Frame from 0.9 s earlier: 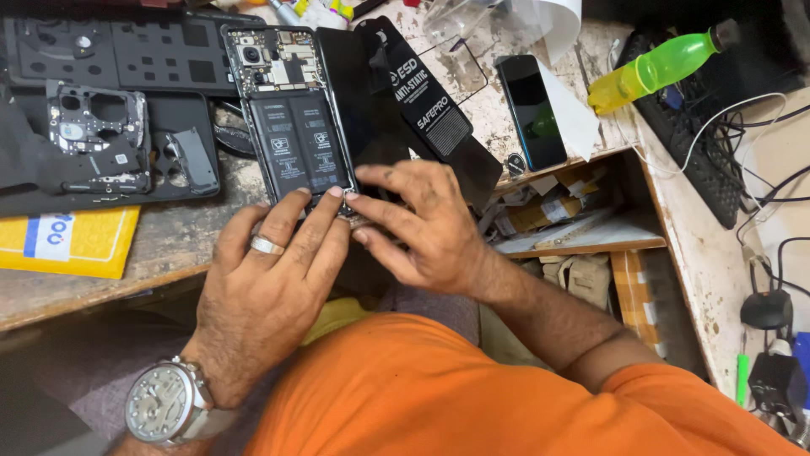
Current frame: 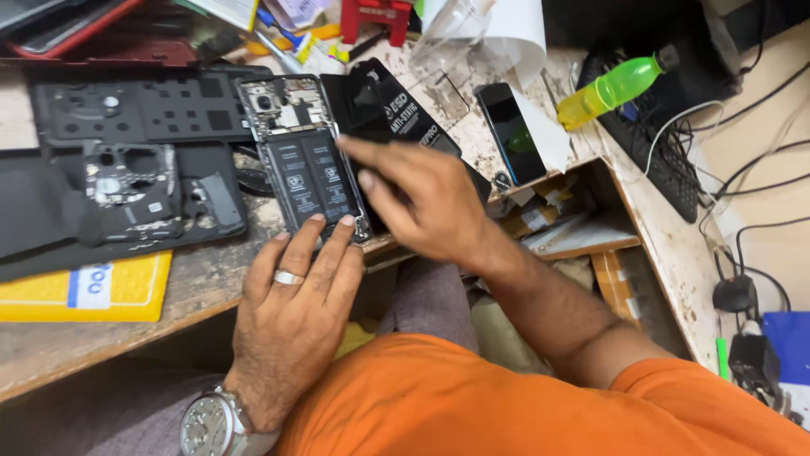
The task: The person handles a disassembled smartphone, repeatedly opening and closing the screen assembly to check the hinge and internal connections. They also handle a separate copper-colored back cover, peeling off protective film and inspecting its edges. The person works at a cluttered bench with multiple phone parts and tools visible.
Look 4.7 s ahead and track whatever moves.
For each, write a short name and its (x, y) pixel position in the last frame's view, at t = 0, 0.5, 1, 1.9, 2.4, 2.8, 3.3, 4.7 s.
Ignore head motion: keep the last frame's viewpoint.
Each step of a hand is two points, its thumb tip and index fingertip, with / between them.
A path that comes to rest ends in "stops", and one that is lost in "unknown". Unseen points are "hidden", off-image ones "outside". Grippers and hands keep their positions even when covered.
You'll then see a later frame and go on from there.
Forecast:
opened smartphone with exposed battery: (305, 158) (304, 158) (303, 160) (320, 162) (313, 155) (316, 161) (321, 161) (297, 143)
left hand: (349, 277)/(351, 246) (347, 275)/(348, 240) (348, 280)/(352, 242) (339, 204)/(282, 163) (335, 195)/(279, 154) (339, 201)/(279, 160) (336, 209)/(275, 165) (327, 206)/(262, 167)
right hand: (365, 179)/(346, 139) (352, 150)/(326, 120) (355, 150)/(322, 123) (350, 166)/(339, 120) (345, 158)/(333, 118) (347, 164)/(335, 123) (364, 257)/(314, 129) (313, 241)/(301, 150)

